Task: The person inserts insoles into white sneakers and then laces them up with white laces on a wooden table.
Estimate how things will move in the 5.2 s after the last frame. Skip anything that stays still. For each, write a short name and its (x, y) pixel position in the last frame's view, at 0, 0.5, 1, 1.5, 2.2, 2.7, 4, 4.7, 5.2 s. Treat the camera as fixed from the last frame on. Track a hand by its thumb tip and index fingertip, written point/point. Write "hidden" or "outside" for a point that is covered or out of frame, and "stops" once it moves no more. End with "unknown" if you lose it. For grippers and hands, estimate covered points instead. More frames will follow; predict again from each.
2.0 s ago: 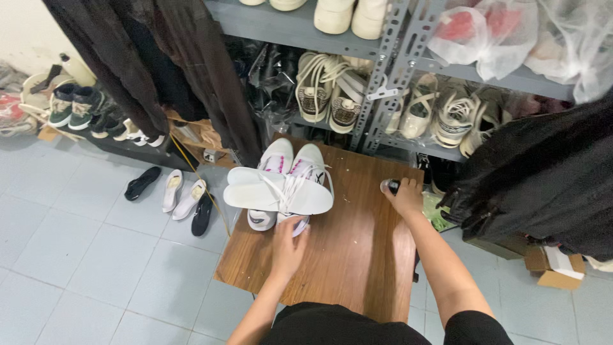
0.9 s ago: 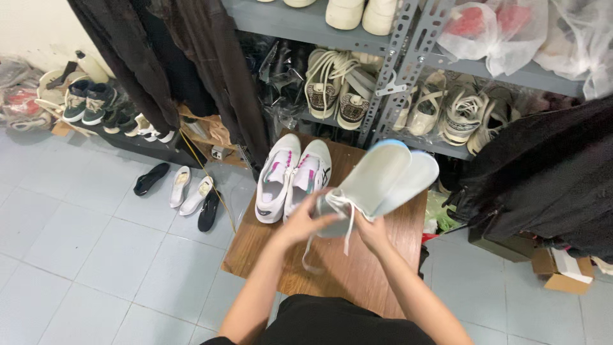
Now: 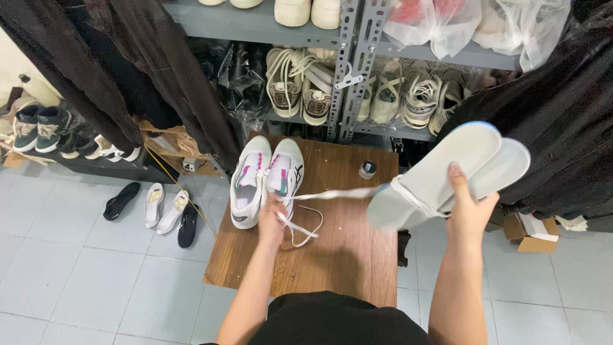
white sneaker with pink eyelets: (249, 182) (249, 182) (249, 182) (249, 182) (249, 182) (249, 182) (252, 178) (265, 204) (262, 210)
white sneaker with pink eyelets: (283, 178) (283, 178) (283, 178) (283, 178) (283, 178) (283, 178) (284, 181) (295, 193) (289, 189)
white insole with blue underside: (434, 175) (454, 166) (453, 162) (511, 162) (547, 200) (465, 192) (363, 224) (345, 217) (337, 229)
white insole with blue underside: (469, 184) (481, 190) (476, 182) (538, 189) (568, 237) (504, 209) (358, 236) (323, 221) (323, 221)
white shoelace: (321, 198) (345, 179) (319, 213) (273, 201) (248, 199) (329, 133) (338, 182) stops
white shoelace: (364, 194) (374, 175) (329, 203) (292, 194) (257, 218) (330, 151) (348, 185) stops
left hand: (270, 196)/(277, 202) (329, 209)/(287, 176) (298, 195)/(308, 199) (236, 178)/(244, 187) (197, 148)/(206, 147) (318, 106)/(331, 97) (276, 203)/(263, 195) (295, 215)/(285, 218) (260, 210)/(254, 198)
right hand: (459, 169)/(472, 157) (475, 167)/(484, 163) (475, 164)/(479, 158) (541, 167)/(550, 165) outside (494, 188)/(502, 181) (369, 244)/(351, 243) (343, 244)/(367, 221) (330, 245)/(344, 227)

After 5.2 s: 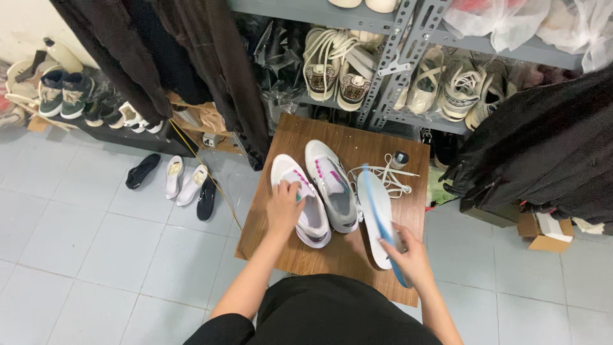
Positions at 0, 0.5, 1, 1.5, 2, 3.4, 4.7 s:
white sneaker with pink eyelets: (302, 199) (298, 200) (290, 191) stops
white insole with blue underside: (383, 225) (320, 219) (309, 207) (308, 207) (301, 206) (302, 204) (303, 218)
right hand: (380, 243)/(391, 224) (327, 243)/(341, 221) (313, 223)/(326, 207) (309, 231)/(324, 198) (294, 210)/(307, 191) (313, 206)/(313, 203) (307, 226)/(309, 227)

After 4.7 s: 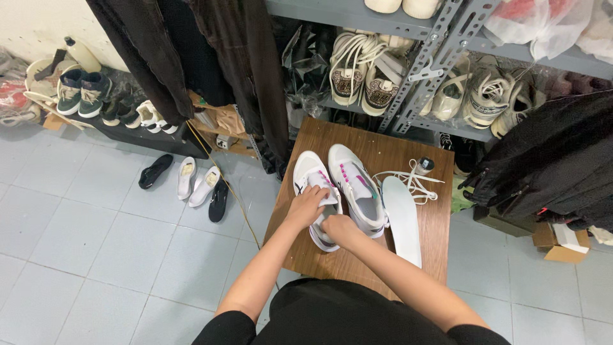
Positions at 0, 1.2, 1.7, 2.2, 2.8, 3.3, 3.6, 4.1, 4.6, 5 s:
white sneaker with pink eyelets: (317, 197) (316, 192) (316, 192) (315, 185) stops
white insole with blue underside: (402, 220) (402, 220) (406, 218) (429, 223) (403, 217) (402, 210) (400, 212) (398, 209) stops
left hand: (322, 208)/(327, 194) (319, 206)/(324, 191) (318, 195)/(323, 179) (369, 199)/(365, 173) (378, 189)/(369, 176) (372, 188)/(367, 177) (377, 188)/(377, 178) (385, 187)/(383, 181) (379, 174)/(370, 173) (377, 175)/(369, 176)
right hand: (329, 230)/(332, 232) (315, 239)/(321, 223) (392, 242)/(425, 223) (427, 248)/(445, 227) (401, 245)/(414, 218) (399, 238)/(411, 207) (399, 241)/(419, 201) (391, 227)/(401, 202) (385, 225)/(399, 200) (387, 211)/(382, 197)

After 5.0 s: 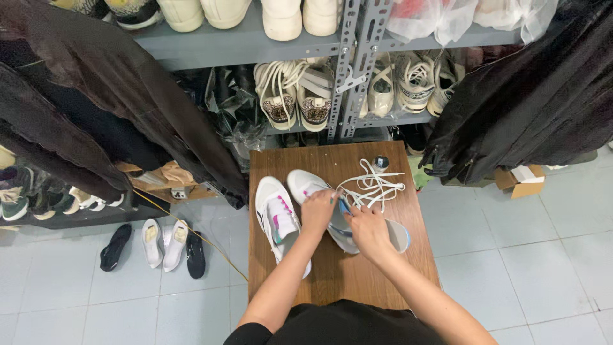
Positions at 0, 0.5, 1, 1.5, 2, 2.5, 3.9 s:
white sneaker with pink eyelets: (323, 208) (323, 207) (324, 206) (324, 209) (324, 206) (325, 208) (309, 214)
white insole with blue underside: (362, 222) (343, 223) (343, 223) (342, 222) (342, 217) (343, 218) hidden
left hand: (336, 194)/(329, 196) (337, 196)/(332, 196) (339, 197)/(333, 197) (339, 197)/(332, 197) (339, 197)/(332, 198) (339, 196)/(330, 198) (305, 268)/(294, 260)
right hand: (357, 226)/(347, 214) (352, 249)/(352, 211) (330, 225)/(335, 209) (350, 245)/(348, 240) (347, 245)/(351, 241) (354, 251)/(358, 244) (313, 262)/(320, 251)

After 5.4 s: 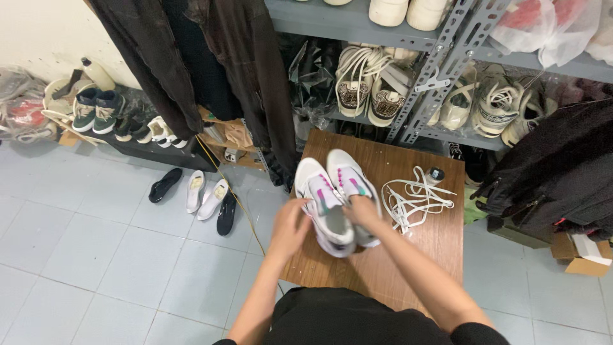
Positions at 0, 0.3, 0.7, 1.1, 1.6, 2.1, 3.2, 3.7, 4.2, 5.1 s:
white sneaker with pink eyelets: (323, 206) (360, 210) (362, 200) (360, 201) (359, 201) (359, 204) (370, 201) stops
white sneaker with pink eyelets: (353, 195) (325, 200) (330, 197) (332, 198) (332, 195) (333, 194) (354, 197) stops
white shoelace: (414, 199) (414, 199) (414, 199) (414, 199) (414, 199) (414, 199) (392, 196) (299, 195) (293, 193) (261, 163)
white shoelace: (418, 201) (418, 201) (418, 201) (418, 201) (418, 201) (418, 201) (456, 211) (443, 219) (382, 220) (362, 205)
left hand: (309, 215)/(308, 202) (297, 211)/(279, 186) (332, 234)/(310, 207) (322, 183)/(316, 172) (326, 211)/(304, 193) (328, 232)/(304, 207) (302, 164)/(306, 173) (200, 171)/(205, 176) (275, 139)/(293, 141) (216, 108)/(230, 53)
right hand: (342, 208)/(350, 202) (356, 184)/(351, 184) (363, 170)/(361, 159) (353, 182)/(355, 173) (366, 199)/(391, 176) (371, 223)/(387, 208) (513, 211)/(508, 217) (543, 211)/(558, 213) (350, 254)/(352, 225) (364, 211)/(365, 196)

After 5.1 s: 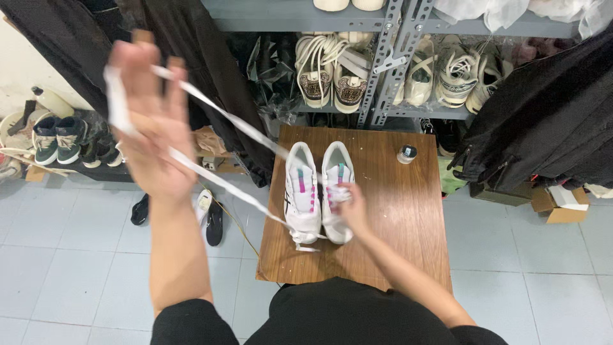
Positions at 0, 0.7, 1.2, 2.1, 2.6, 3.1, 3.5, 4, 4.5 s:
white shoelace: (211, 174) (222, 179) (267, 177) (251, 211) (274, 190) (283, 183) (325, 192) (330, 201) (369, 220)
white shoelace: (335, 196) (473, 198) (361, 224) (492, 154) (409, 175) (404, 161) (371, 180) stops
left hand: (135, 130)/(142, 70) (169, 112)/(187, 114) (241, 120)/(247, 87) (218, 169)/(221, 174) (253, 155)/(257, 159) (281, 159)/(287, 163) (323, 169)/(341, 161) (230, 183)/(240, 192) (317, 242)/(322, 237)
right hand: (340, 201)/(339, 186) (548, 155)/(517, 168) (324, 234)/(323, 225) (533, 123)/(530, 125) (419, 147)/(422, 158) (407, 134)/(416, 131) (308, 227)/(301, 202) (432, 205)/(426, 216) (389, 213)/(382, 210)

